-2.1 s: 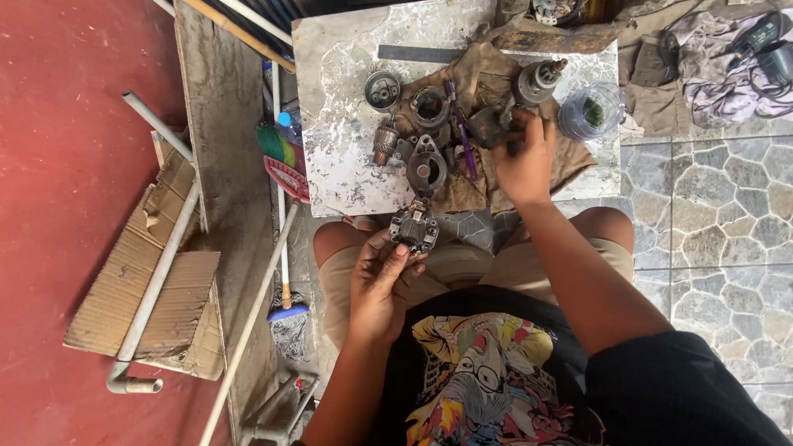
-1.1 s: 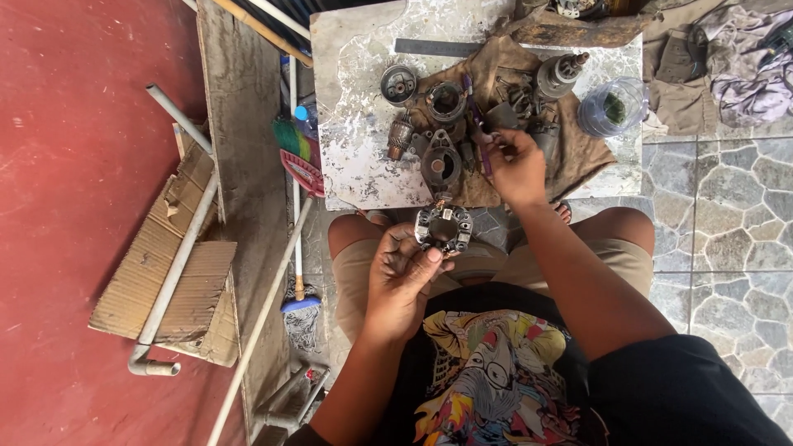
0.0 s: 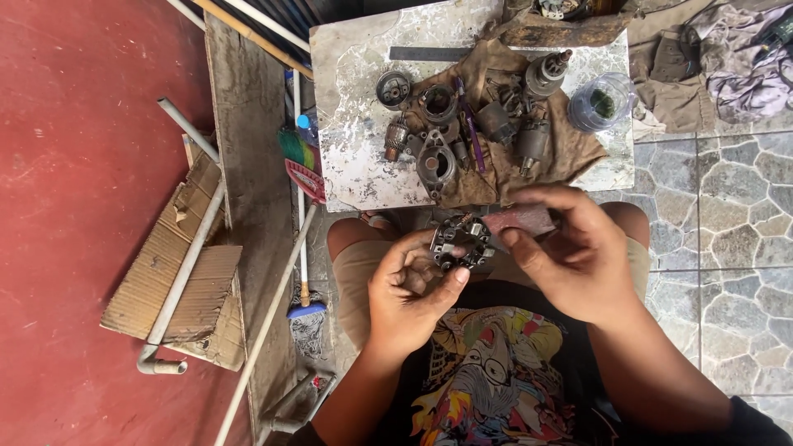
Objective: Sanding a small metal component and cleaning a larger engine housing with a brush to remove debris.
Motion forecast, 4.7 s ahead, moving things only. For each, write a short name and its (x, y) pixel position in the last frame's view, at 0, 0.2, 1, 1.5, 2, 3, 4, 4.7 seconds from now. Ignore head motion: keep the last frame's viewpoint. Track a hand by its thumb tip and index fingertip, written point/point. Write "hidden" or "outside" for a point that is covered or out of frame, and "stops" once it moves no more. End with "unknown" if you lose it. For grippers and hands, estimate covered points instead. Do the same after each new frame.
round metal brush holder plate: (461, 243) (461, 247) (472, 248) (463, 238) (463, 236) (464, 238) (446, 224) (450, 228)
reddish piece of sandpaper: (519, 222) (503, 231) (537, 222) (522, 225) (510, 235) (510, 230) (509, 210) (515, 216)
left hand: (462, 277)/(439, 235) (466, 279)/(443, 234) (469, 281)/(446, 235) (443, 248)/(453, 219) (466, 247)/(463, 218) (463, 254)/(464, 227) (463, 252)/(435, 208) (467, 256)/(440, 211)
right hand: (511, 242)/(521, 195) (494, 247)/(508, 221) (512, 228)/(530, 206) (498, 234)/(504, 210) (490, 224)/(491, 219) (492, 222)/(501, 226) (476, 230)/(503, 202) (479, 234)/(501, 209)

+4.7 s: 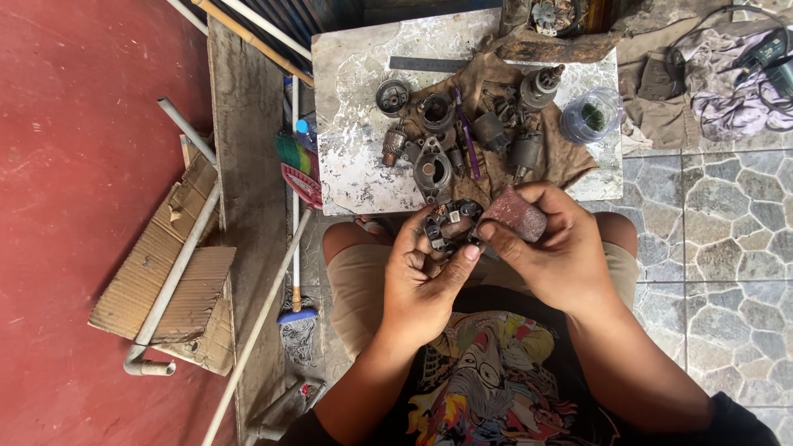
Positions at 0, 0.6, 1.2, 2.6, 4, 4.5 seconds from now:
reddish piece of sandpaper: (515, 217) (550, 191) (515, 214) (523, 214) (544, 195) (512, 219)
left hand: (468, 255)/(442, 211) (466, 253)/(442, 208) (465, 252)/(440, 209) (466, 253)/(443, 210) (469, 251)/(441, 202) (449, 236)/(432, 189)
right hand: (480, 233)/(502, 210) (519, 199)/(542, 183) (476, 226)/(499, 210) (485, 223)/(509, 207) (500, 201)/(526, 178) (506, 237)/(508, 203)

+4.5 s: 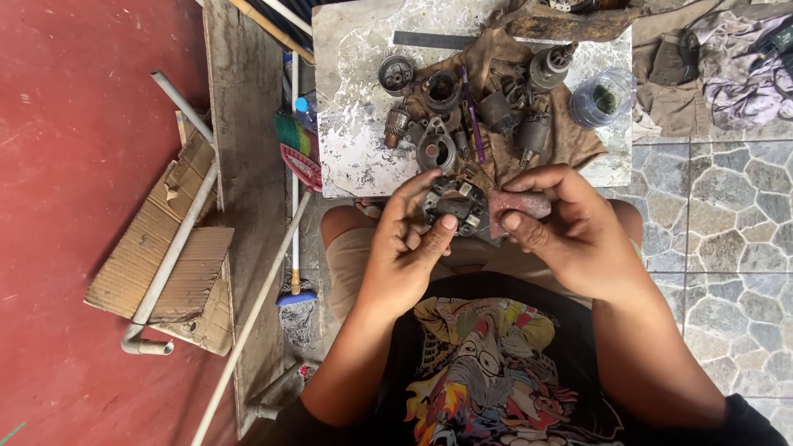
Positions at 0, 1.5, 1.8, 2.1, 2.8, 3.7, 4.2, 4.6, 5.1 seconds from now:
round metal brush holder plate: (455, 206) (464, 189) (468, 195) (450, 194) (463, 191) (468, 202) (469, 203) (441, 193) (452, 199)
reddish piece of sandpaper: (518, 208) (509, 203) (522, 201) (550, 198) (517, 205) (513, 209) (512, 218) (562, 191) (534, 195)
left hand: (452, 224)/(435, 175) (476, 227)/(438, 159) (483, 235)/(445, 166) (461, 226)/(429, 158) (441, 221)/(435, 165) (468, 230)/(450, 173) (467, 227)/(449, 175) (450, 226)/(415, 174) (432, 213)/(418, 183)
right hand: (511, 227)/(514, 191) (483, 206)/(503, 187) (489, 199)/(511, 182) (539, 205)/(569, 179) (507, 216)/(517, 183) (489, 211)/(508, 193) (492, 214)/(501, 199) (551, 196)/(586, 169) (516, 204)/(535, 180)

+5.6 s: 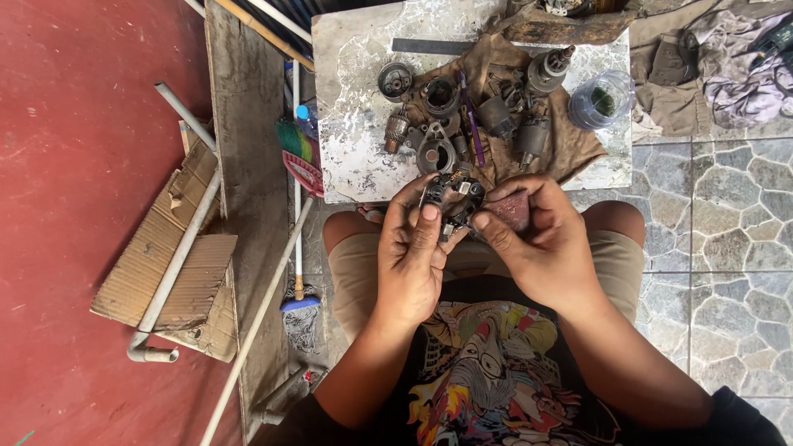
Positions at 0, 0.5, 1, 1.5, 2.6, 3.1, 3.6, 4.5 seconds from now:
right hand: (473, 220)/(491, 199) (482, 216)/(499, 201) (484, 222)/(501, 209) (484, 220)/(499, 212) (487, 218)/(501, 209) (488, 213)/(506, 202) (476, 214)/(495, 199) (470, 213)/(498, 180)

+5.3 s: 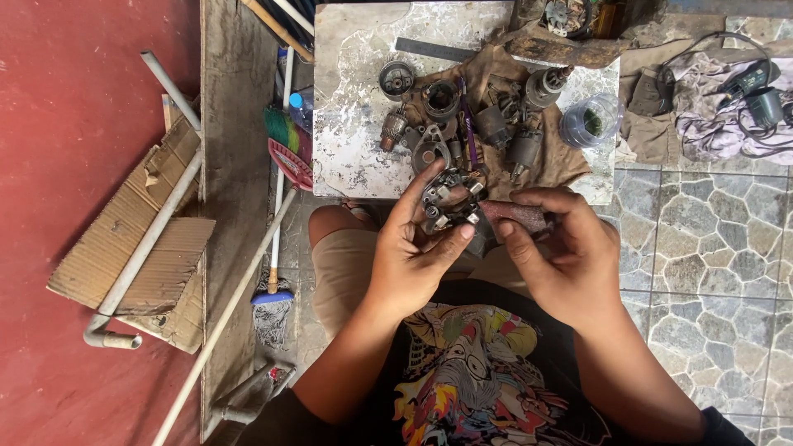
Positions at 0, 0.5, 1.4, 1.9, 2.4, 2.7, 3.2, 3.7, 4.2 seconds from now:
round metal brush holder plate: (451, 201) (461, 200) (449, 200) (473, 211) (479, 213) stops
reddish piece of sandpaper: (513, 218) (512, 217) (591, 194) (541, 207) (536, 210) (568, 201) (548, 207) (545, 215) (551, 216)
left hand: (472, 235)/(436, 165) (480, 237)/(446, 166) (457, 224)/(437, 160) (463, 219)/(457, 179) (478, 233)/(470, 185) stops
right hand: (498, 227)/(517, 196) (485, 218)/(500, 194) (586, 202)/(610, 175) (514, 221)/(532, 182) (501, 214)/(521, 191) (543, 203)/(563, 175) (526, 216)/(568, 195) (508, 218)/(558, 203) (516, 211)/(564, 202)

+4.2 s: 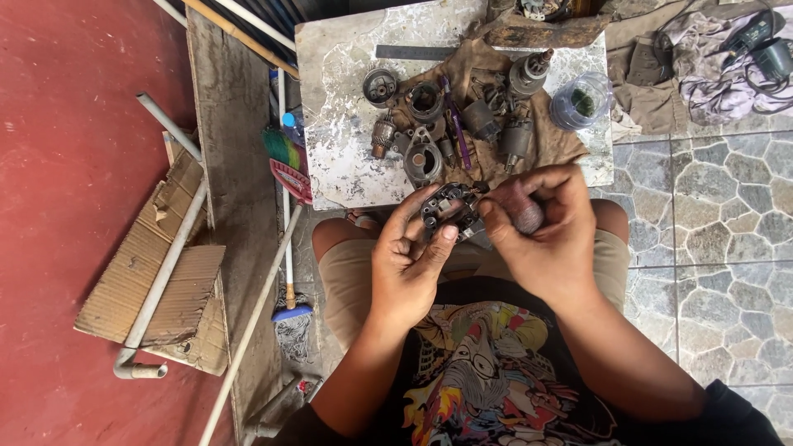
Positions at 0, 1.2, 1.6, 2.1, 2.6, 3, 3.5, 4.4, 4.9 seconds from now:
round metal brush holder plate: (450, 212) (449, 212) (449, 210) (452, 209) (452, 209) (451, 210) (448, 211) (428, 207) (449, 205)
reddish piece of sandpaper: (517, 207) (514, 211) (517, 207) (515, 209) (518, 205) (515, 208) (516, 205) (498, 205) (502, 213)
left hand: (452, 230)/(434, 187) (454, 230)/(434, 189) (455, 231)/(435, 188) (457, 230)/(437, 189) (457, 230)/(437, 188) (457, 230)/(437, 189) (454, 232)/(434, 191) (432, 218)/(419, 174) (400, 211)/(429, 184)
right hand: (483, 205)/(527, 191) (484, 208)/(523, 198) (484, 203)/(526, 192) (484, 206)/(524, 195) (487, 200)/(528, 191) (482, 202)/(522, 192) (484, 200)/(524, 189) (468, 222)/(485, 178) (475, 213)/(465, 204)

